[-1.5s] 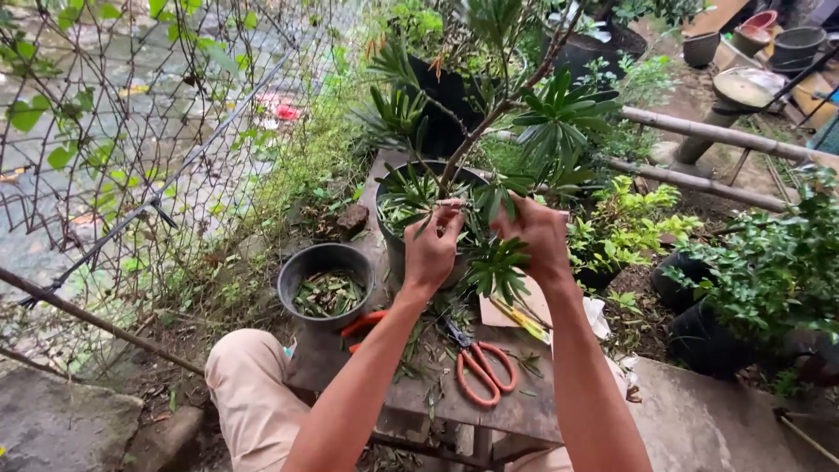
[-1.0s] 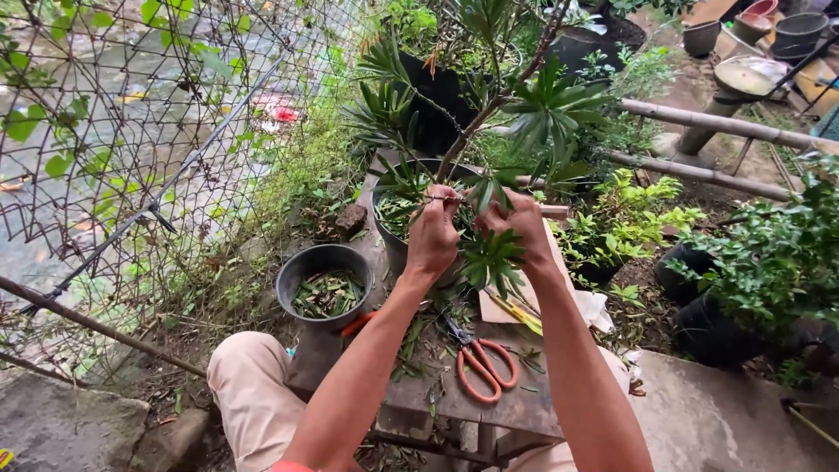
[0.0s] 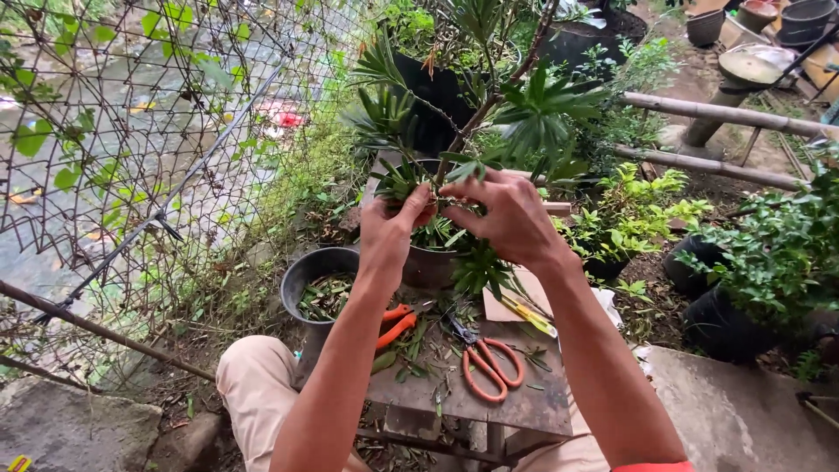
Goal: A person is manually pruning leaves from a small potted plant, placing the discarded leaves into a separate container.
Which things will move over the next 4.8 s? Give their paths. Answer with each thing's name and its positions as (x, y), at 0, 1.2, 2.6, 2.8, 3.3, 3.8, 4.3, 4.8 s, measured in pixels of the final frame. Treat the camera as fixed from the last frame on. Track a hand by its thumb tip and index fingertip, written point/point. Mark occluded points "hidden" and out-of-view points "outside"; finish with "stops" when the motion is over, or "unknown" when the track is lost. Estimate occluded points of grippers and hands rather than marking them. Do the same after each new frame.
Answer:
thin bonsai training wire: (435, 199) (437, 193) (438, 199) (438, 198) (447, 193) stops
left hand: (429, 185)/(433, 193) (423, 195)/(434, 200) (436, 202)/(435, 201) (435, 202)/(435, 210) (453, 211)/(444, 200) (456, 191)/(440, 202) (445, 177)/(436, 185) (422, 185)/(425, 181)
right hand: (443, 213)/(444, 198) (441, 184)/(447, 181) (445, 204)/(447, 199) (445, 200)/(447, 195) (448, 197)/(449, 190) (454, 200)/(455, 192) (454, 207)/(459, 199) (451, 206)/(455, 200)

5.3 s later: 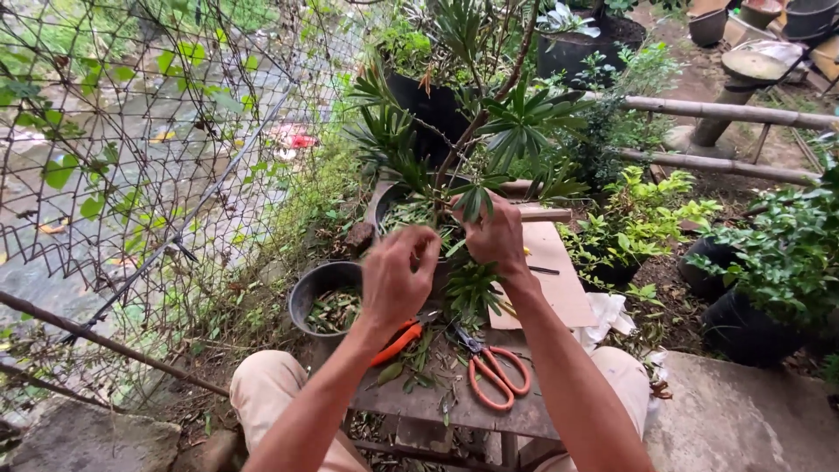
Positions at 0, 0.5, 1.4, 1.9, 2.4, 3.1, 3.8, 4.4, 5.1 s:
thin bonsai training wire: (443, 214) (444, 204) (447, 211) (450, 208) (453, 199) (449, 201) (444, 203) (445, 204) (444, 214)
left hand: (438, 241)/(436, 241) (439, 208)/(440, 186) (435, 208)/(446, 206) (434, 213)/(446, 205) (444, 211)/(450, 200) (447, 189)/(446, 196) (420, 207)/(419, 209) (372, 145)/(372, 148) (435, 235)/(433, 230)
right hand: (454, 209)/(455, 205) (455, 209)/(454, 204) (453, 214)/(453, 209) (451, 205)/(455, 203) (460, 206)/(466, 211) (466, 220)/(465, 219) (467, 216)/(469, 215) stops

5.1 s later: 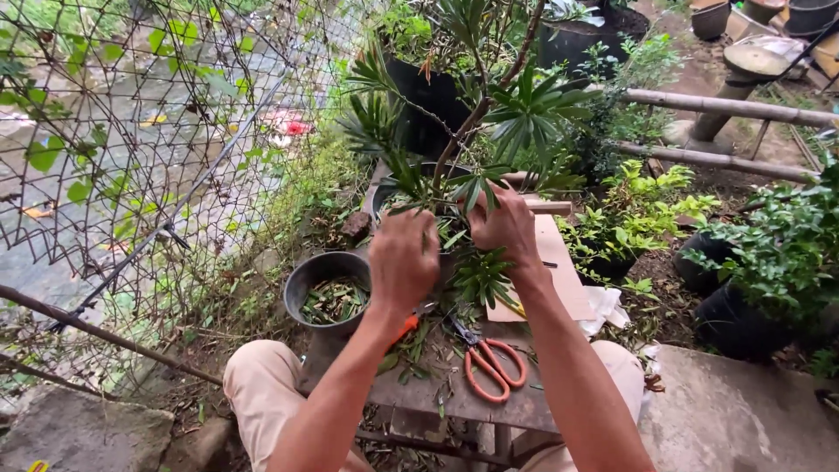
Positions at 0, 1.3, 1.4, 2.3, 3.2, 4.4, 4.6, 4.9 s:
thin bonsai training wire: (443, 207) (452, 193) (453, 193) (443, 202) (444, 209) (457, 218) stops
left hand: (434, 229)/(432, 223) (431, 168)/(430, 171) (435, 164)/(434, 161) (420, 210)/(416, 206) (424, 234)/(424, 232) (450, 229)/(452, 226) (455, 229)/(455, 227) (456, 220)/(456, 212)

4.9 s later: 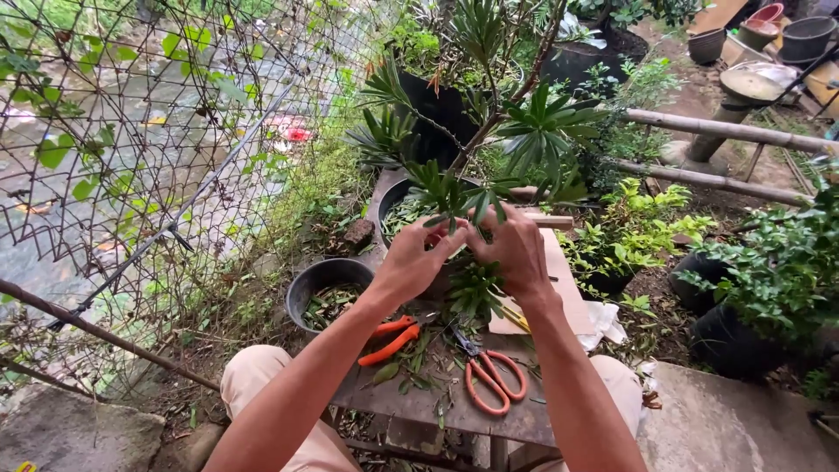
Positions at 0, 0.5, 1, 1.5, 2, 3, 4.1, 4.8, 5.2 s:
thin bonsai training wire: (463, 224) (455, 221) (465, 213) (473, 215) (470, 216) (462, 211) (454, 205) (466, 226) (457, 208)
left hand: (465, 232)/(464, 224) (459, 221)/(458, 224) (456, 212)/(459, 209) (462, 214)/(460, 222) (463, 220)/(463, 216) (463, 214)/(463, 214) (441, 196)/(443, 194) (453, 247)/(458, 253) (435, 213)/(437, 211)
right hand: (468, 229)/(471, 217) (455, 225)/(466, 212) (464, 220)/(481, 218) (480, 214)/(482, 207) (489, 203)/(484, 204) (474, 218)/(472, 203) (461, 216)/(464, 211) (467, 205)/(472, 211) (467, 212)/(479, 228)

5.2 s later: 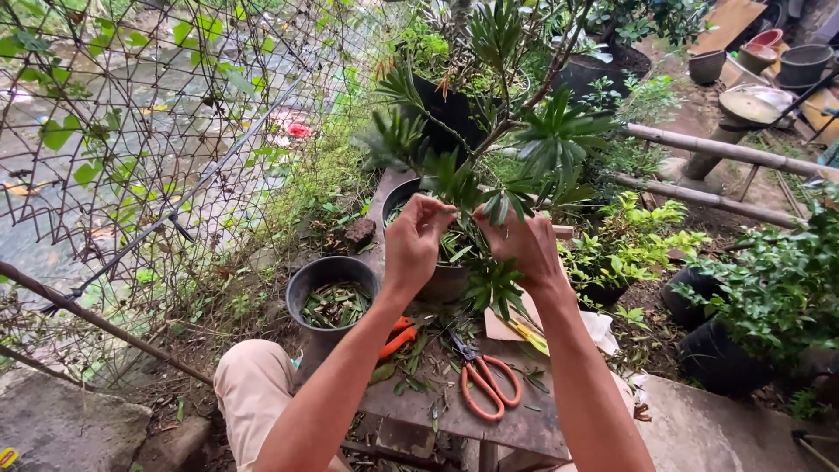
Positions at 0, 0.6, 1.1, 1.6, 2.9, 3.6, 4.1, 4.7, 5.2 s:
left hand: (443, 214)/(445, 213) (448, 201)/(457, 210) (433, 199)/(448, 208) (434, 221)/(444, 235) (450, 188)/(461, 193) (459, 205)/(475, 195) (440, 204)/(452, 209) (459, 217)/(466, 212) (480, 235)/(480, 221)
right hand: (475, 216)/(486, 232) (477, 220)/(483, 234) (471, 219)/(482, 231) (471, 217)/(475, 208) (473, 225)/(482, 235) (479, 219)/(484, 222) (467, 231)/(470, 222) (469, 215)/(474, 210) (471, 231)/(483, 222)

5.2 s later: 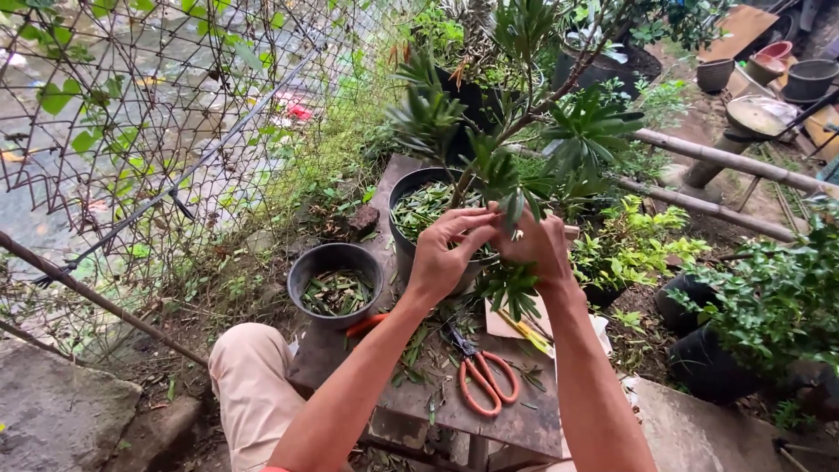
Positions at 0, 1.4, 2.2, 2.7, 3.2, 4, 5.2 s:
thin bonsai training wire: (493, 214) (484, 224) (480, 221) (480, 209) (483, 204) (484, 215) (477, 226)
left hand: (494, 230)/(495, 216) (479, 227)/(476, 219) (479, 228)/(471, 213) (492, 217)/(481, 223) (481, 206)/(483, 216) (478, 212)/(486, 221) (462, 218)/(458, 215)
right hand: (482, 227)/(494, 218) (488, 237)/(492, 226) (488, 229)/(483, 214) (487, 217)/(482, 208) (489, 203)/(487, 210) (485, 209)/(496, 214) (484, 236)/(486, 229)

